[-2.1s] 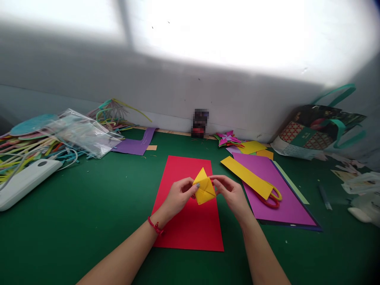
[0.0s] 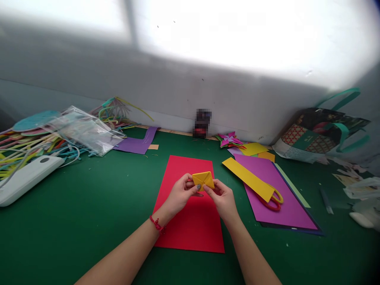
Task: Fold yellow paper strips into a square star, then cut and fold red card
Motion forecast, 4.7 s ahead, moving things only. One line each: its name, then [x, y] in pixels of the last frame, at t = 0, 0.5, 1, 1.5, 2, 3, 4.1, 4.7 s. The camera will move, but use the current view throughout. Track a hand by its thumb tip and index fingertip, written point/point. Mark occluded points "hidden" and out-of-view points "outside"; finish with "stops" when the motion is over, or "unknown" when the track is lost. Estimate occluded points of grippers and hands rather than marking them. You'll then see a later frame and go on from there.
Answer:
folded yellow paper square: [203, 181] [205, 182] [206, 186] [202, 186] [202, 188] [205, 190] [204, 183] [203, 182]
left hand: [201, 186]/[198, 184] [206, 189]/[207, 182] [207, 193]/[211, 189] [206, 193]/[205, 206] [206, 195]/[206, 209] [210, 197]/[210, 209] [207, 190]/[211, 205] [203, 187]/[211, 204]
right hand: [206, 186]/[203, 183] [207, 186]/[206, 187] [210, 184]/[213, 195] [208, 185]/[212, 197] [208, 184]/[212, 196] [210, 184]/[209, 198] [211, 183]/[210, 182] [210, 184]/[208, 182]

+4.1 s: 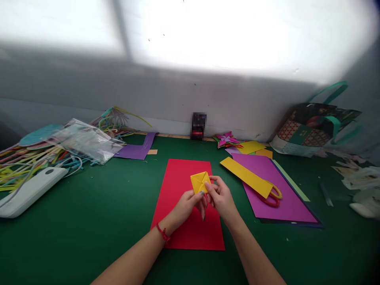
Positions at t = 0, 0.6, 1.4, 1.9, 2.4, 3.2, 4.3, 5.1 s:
folded yellow paper square: [201, 183] [200, 182] [195, 181] [194, 181] [192, 180] [193, 181] stops
left hand: [203, 189]/[208, 204] [200, 187]/[209, 203] [195, 182]/[198, 187] [195, 183]/[198, 183] [194, 182]/[196, 182] [194, 183]/[197, 181] [201, 186]/[200, 182] [201, 186]/[197, 181]
right hand: [207, 183]/[206, 182] [205, 184]/[205, 182] [204, 185]/[204, 181] [204, 183]/[204, 189] [206, 183]/[204, 185] [204, 183]/[207, 184] [203, 180]/[202, 179] [202, 180]/[202, 182]

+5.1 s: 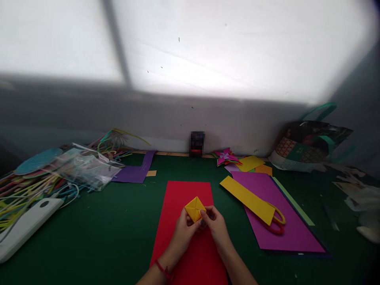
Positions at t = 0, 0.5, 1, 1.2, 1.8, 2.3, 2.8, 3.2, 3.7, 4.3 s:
folded yellow paper square: [195, 209] [196, 198] [194, 197] [194, 197] [193, 197] [193, 198] [195, 198] [193, 196] [195, 198] [194, 204]
left hand: [202, 218]/[198, 210] [199, 207]/[197, 197] [198, 206]/[193, 193] [199, 205]/[193, 192] [196, 203]/[195, 195] [195, 202]/[194, 196] [192, 201]/[194, 198] [193, 200]/[191, 201] [194, 202]/[193, 204] [191, 200]/[192, 203]
right hand: [202, 211]/[203, 212] [201, 200]/[201, 202] [204, 198]/[202, 203] [203, 199]/[202, 203] [202, 200]/[200, 205] [201, 201]/[200, 206] [200, 200]/[198, 196] [200, 200]/[198, 194] [202, 199]/[200, 195] [199, 202]/[200, 196]

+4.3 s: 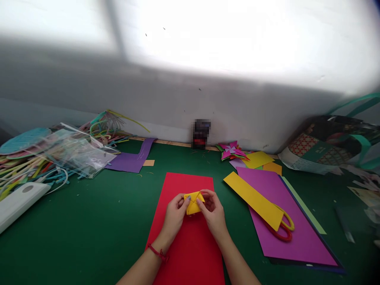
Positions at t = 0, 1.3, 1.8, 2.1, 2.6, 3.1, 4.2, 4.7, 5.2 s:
left hand: [191, 197]/[192, 200] [192, 198]/[187, 196] [196, 203]/[198, 194] [196, 203]/[197, 195] [197, 205]/[196, 195] [195, 203]/[193, 194] [193, 198]/[192, 193] [196, 201]/[193, 187] [194, 199]/[193, 189]

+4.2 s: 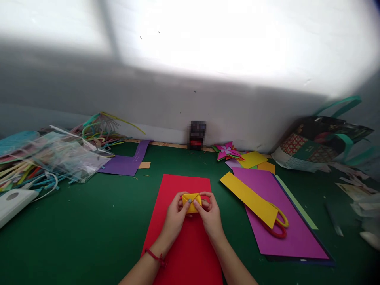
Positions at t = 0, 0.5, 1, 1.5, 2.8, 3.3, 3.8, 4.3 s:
left hand: [190, 200]/[189, 195] [193, 202]/[190, 188] [192, 200]/[190, 190] [190, 199]/[187, 187] [188, 202]/[185, 186] [186, 199]/[188, 192] [189, 202]/[193, 195] [190, 209]/[192, 197]

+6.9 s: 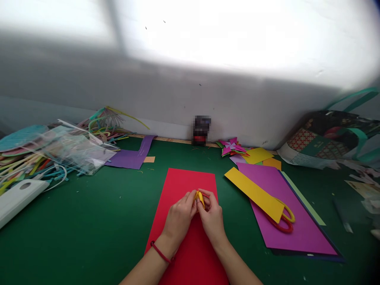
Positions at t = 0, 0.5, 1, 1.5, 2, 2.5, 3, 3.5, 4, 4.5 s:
left hand: [195, 202]/[197, 193] [194, 202]/[196, 191] [195, 203]/[197, 192] [196, 203]/[196, 192] [195, 203]/[196, 193] [196, 203]/[198, 193] [191, 191]/[193, 186] [191, 190]/[192, 195] [191, 194]/[190, 201] [191, 191]/[191, 198]
right hand: [199, 200]/[199, 192] [203, 194]/[200, 191] [200, 196]/[198, 190] [199, 197]/[198, 192] [199, 197]/[199, 191] [199, 196]/[198, 192] [203, 193]/[198, 190] [202, 196]/[198, 194] [200, 199]/[199, 198] [202, 195]/[196, 196]

